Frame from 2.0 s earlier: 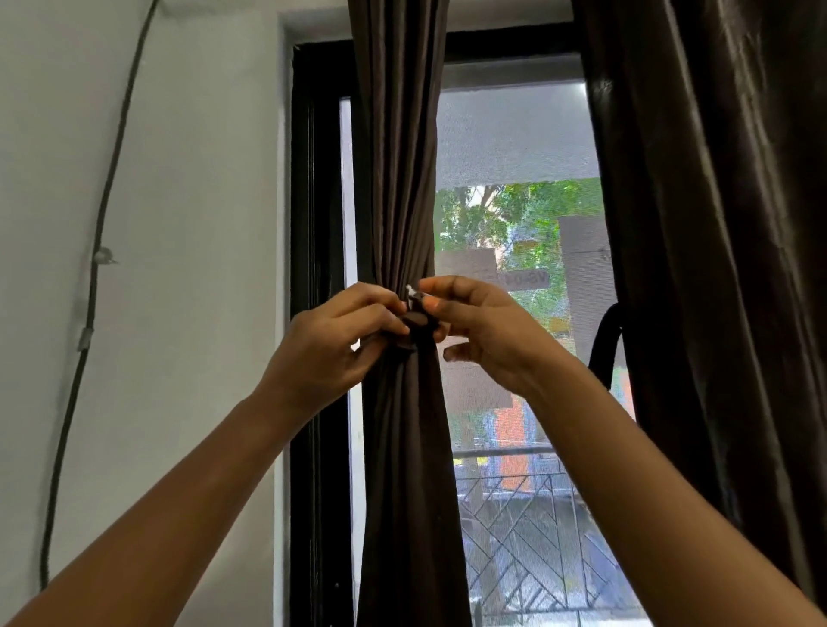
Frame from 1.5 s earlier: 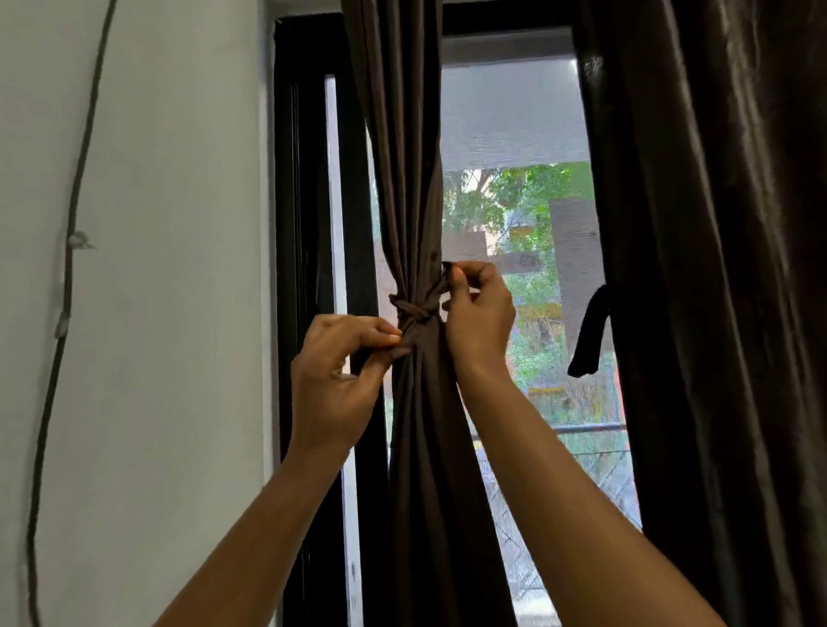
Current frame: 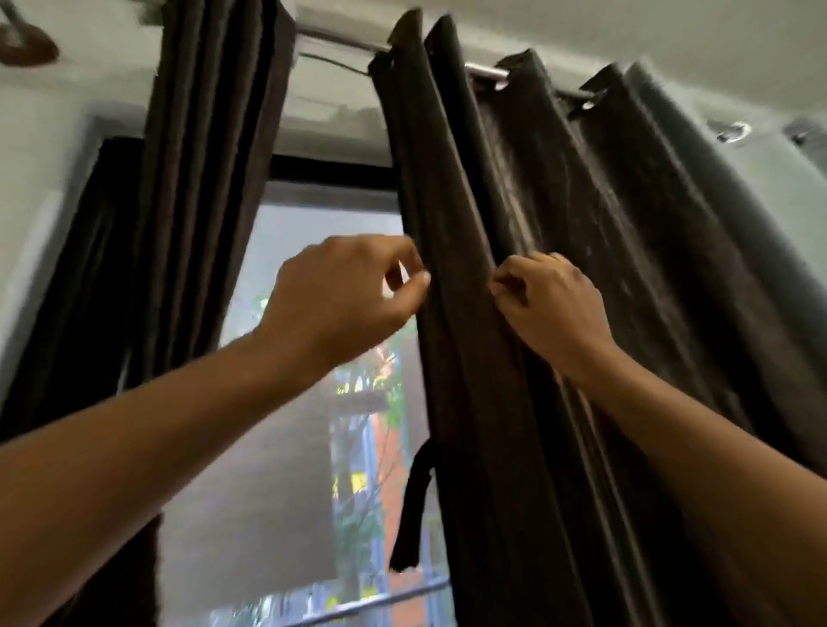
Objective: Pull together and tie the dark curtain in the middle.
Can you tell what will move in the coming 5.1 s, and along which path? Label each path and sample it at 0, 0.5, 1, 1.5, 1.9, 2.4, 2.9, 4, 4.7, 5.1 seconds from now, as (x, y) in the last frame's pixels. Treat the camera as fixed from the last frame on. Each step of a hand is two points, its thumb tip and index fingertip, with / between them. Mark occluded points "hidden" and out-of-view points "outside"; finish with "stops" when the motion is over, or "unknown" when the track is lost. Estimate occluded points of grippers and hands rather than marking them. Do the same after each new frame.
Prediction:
glossy dark brown curtain: (569, 362) (582, 303) (649, 311) (507, 289) (572, 346) (545, 448) (537, 478) (595, 477) (597, 433) (590, 439)
left hand: (436, 271)/(423, 276) (507, 203)/(495, 197) (598, 216)/(583, 216) (486, 200)/(483, 195) (546, 334)/(554, 280) (628, 611)/(668, 545) (534, 532)/(493, 487) (600, 526)/(599, 517) (561, 404)/(554, 418) (552, 439)/(560, 433)
right hand: (498, 280)/(491, 278) (616, 200)/(635, 182) (673, 203)/(678, 190) (475, 191)/(467, 182) (599, 352)/(609, 276) (650, 533)/(606, 497) (628, 574)/(639, 563) (675, 510)/(677, 495) (600, 412)/(607, 414) (614, 471)/(608, 451)

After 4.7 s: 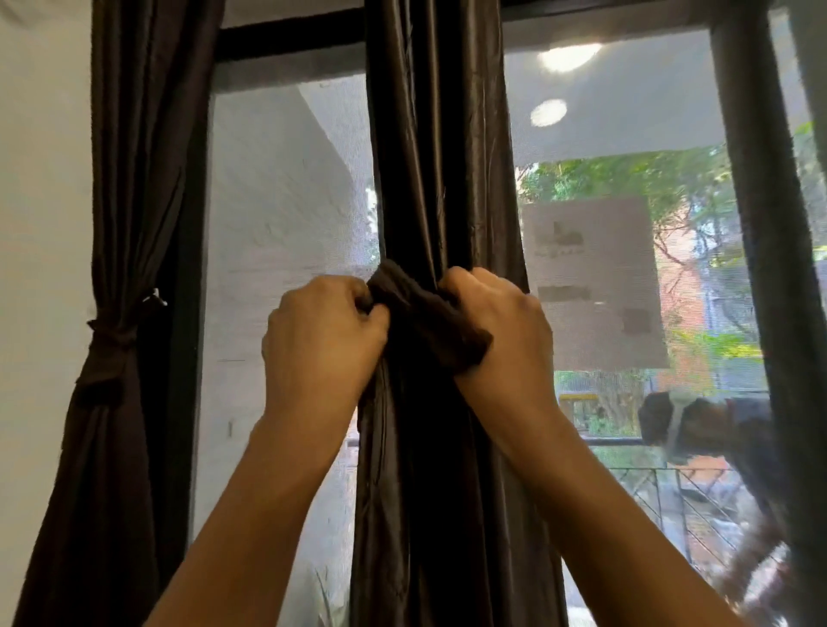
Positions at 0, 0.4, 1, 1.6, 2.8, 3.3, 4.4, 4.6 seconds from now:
glossy dark brown curtain: (446, 323) (409, 329) (424, 339) (432, 331) (433, 340) (438, 338) (441, 350) (443, 352)
left hand: (376, 291)/(376, 305) (341, 323)/(350, 318) (355, 333)/(356, 311) (345, 328)/(345, 323) (368, 353)/(370, 338) (391, 350)/(384, 342) (381, 378)/(377, 357) (382, 375)/(376, 358)
right hand: (430, 302)/(441, 304) (382, 357)/(386, 338) (370, 377)/(374, 325) (413, 354)/(446, 305) (384, 382)/(377, 334) (419, 376)/(419, 340) (392, 415)/(386, 365) (392, 412)/(387, 358)

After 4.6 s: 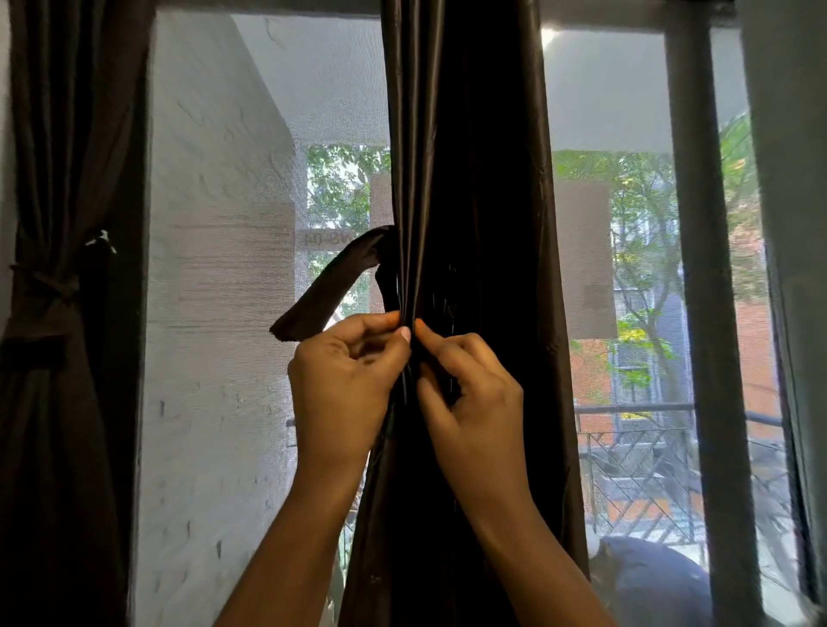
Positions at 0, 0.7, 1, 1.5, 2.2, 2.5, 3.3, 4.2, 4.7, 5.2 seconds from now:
glossy dark brown curtain: (476, 304) (480, 311) (496, 303) (526, 299) (537, 304) (496, 313) (530, 311) (536, 307) (521, 313) (532, 312)
left hand: (407, 328)/(405, 309) (434, 315)/(419, 303) (474, 315)/(458, 302) (506, 308)/(495, 297) (519, 300)/(512, 305) (475, 309)/(459, 303) (512, 298)/(504, 295) (513, 302)/(512, 303) (514, 320)/(503, 306) (520, 310)/(515, 302)
right hand: (421, 364)/(415, 310) (537, 305)/(572, 249) (526, 331)/(527, 295) (532, 365)/(521, 313) (522, 355)/(495, 301) (545, 317)/(537, 303) (550, 332)/(545, 308) (540, 329)/(534, 297) (528, 345)/(527, 318) (538, 345)/(541, 316)

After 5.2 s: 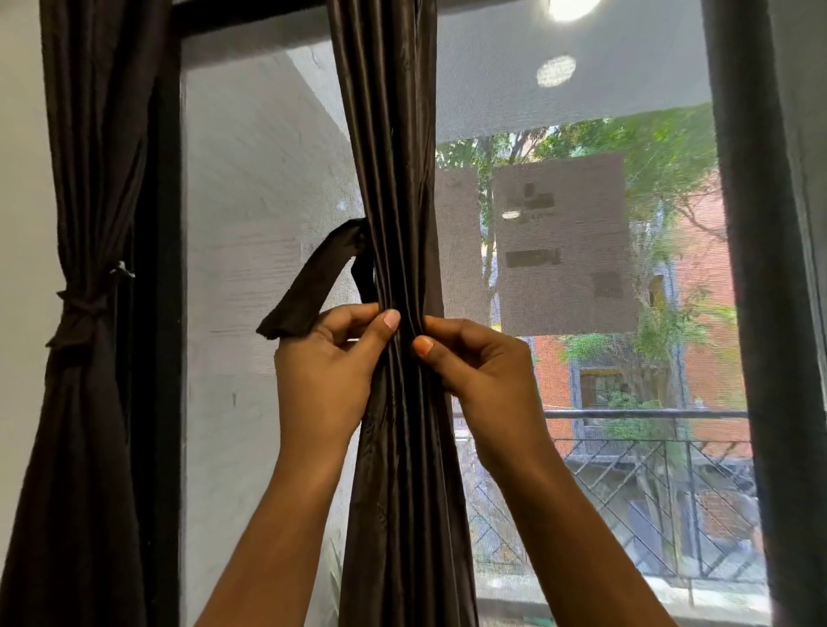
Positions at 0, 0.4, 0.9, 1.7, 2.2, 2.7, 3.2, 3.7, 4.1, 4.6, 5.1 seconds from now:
glossy dark brown curtain: (407, 310) (405, 308) (410, 307) (404, 302) (398, 308) (414, 303) (409, 301) (411, 307) (409, 306) (375, 308) (382, 315)
left hand: (396, 309)/(388, 301) (398, 304)/(397, 303) (399, 306)/(395, 305) (403, 292)/(390, 305) (362, 310)/(356, 310) (399, 299)/(396, 291) (405, 305)/(409, 302) (398, 303)/(395, 300) (396, 306)/(398, 304) (357, 311)/(349, 312) (332, 316)/(323, 311)
right hand: (416, 343)/(414, 314) (409, 337)/(406, 309) (423, 335)/(416, 302) (419, 340)/(399, 320) (448, 320)/(449, 317) (430, 308)/(434, 294) (416, 326)/(405, 288) (427, 334)/(420, 291) (412, 332)/(397, 295) (448, 327)/(444, 304) (443, 322)/(447, 314)

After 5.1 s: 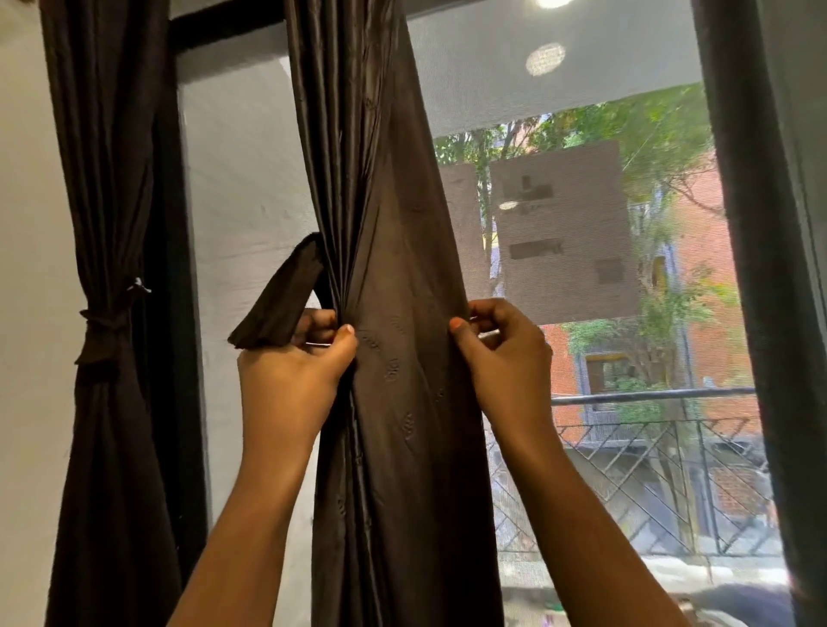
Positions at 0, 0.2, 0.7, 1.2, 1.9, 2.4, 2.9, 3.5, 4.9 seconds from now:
glossy dark brown curtain: (394, 317) (409, 317) (421, 304) (421, 309) (424, 310) (423, 316) (424, 313) (409, 318) (384, 308)
left hand: (347, 321)/(339, 316) (378, 314)/(371, 305) (419, 301)/(405, 301) (397, 309)/(387, 313) (404, 312)/(395, 305) (412, 319)/(394, 303) (422, 315)/(410, 313) (406, 319)/(388, 316) (383, 314)/(373, 307)
right hand: (452, 319)/(455, 312) (448, 313)/(449, 295) (428, 324)/(432, 324) (468, 310)/(467, 307) (472, 332)/(469, 312) (451, 336)/(448, 294) (437, 334)/(426, 292) (469, 351)/(441, 344) (396, 339)/(381, 314)

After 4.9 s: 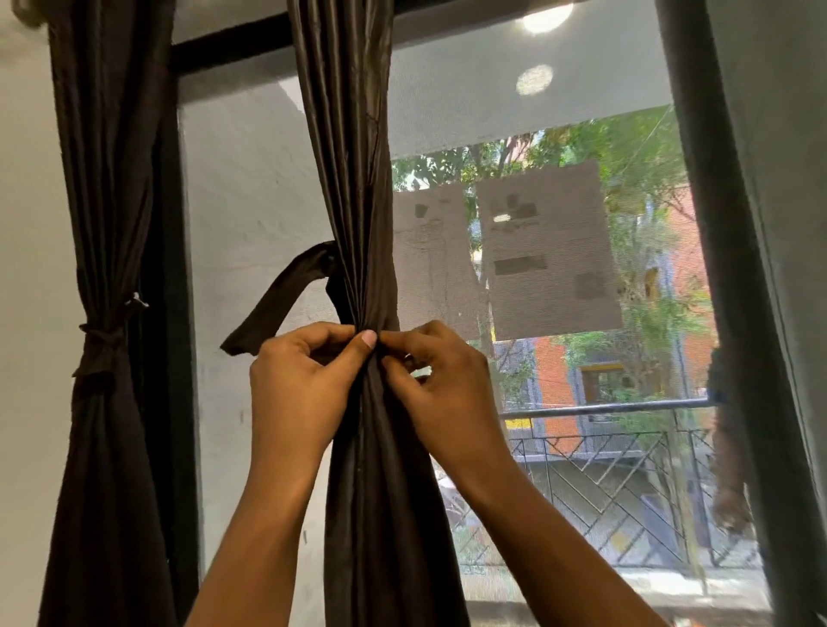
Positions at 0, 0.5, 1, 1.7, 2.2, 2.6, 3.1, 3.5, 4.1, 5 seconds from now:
glossy dark brown curtain: (372, 323) (369, 311) (367, 297) (365, 294) (361, 289) (369, 296) (362, 301) (380, 298) (386, 284) (383, 283)
dark brown fabric tieback: (282, 292) (282, 292) (282, 292) (334, 291) (373, 232) (381, 253) (384, 262) (407, 272) (406, 219) (398, 222)
left hand: (371, 329)/(362, 322) (374, 312)/(360, 271) (363, 293)/(370, 264) (307, 250)/(328, 249) (363, 240)/(362, 244) (358, 248)/(364, 252) (345, 250)/(322, 227) (390, 271)/(398, 254) (403, 240)/(409, 237) (390, 216)/(409, 219)
right hand: (383, 353)/(369, 329) (382, 295)/(375, 289) (358, 263)/(372, 267) (358, 259)/(369, 258) (364, 271)/(354, 260) (442, 293)/(421, 279) (420, 288)/(413, 285) (431, 289)/(420, 284) (417, 228)/(412, 222) (430, 245)/(427, 237)

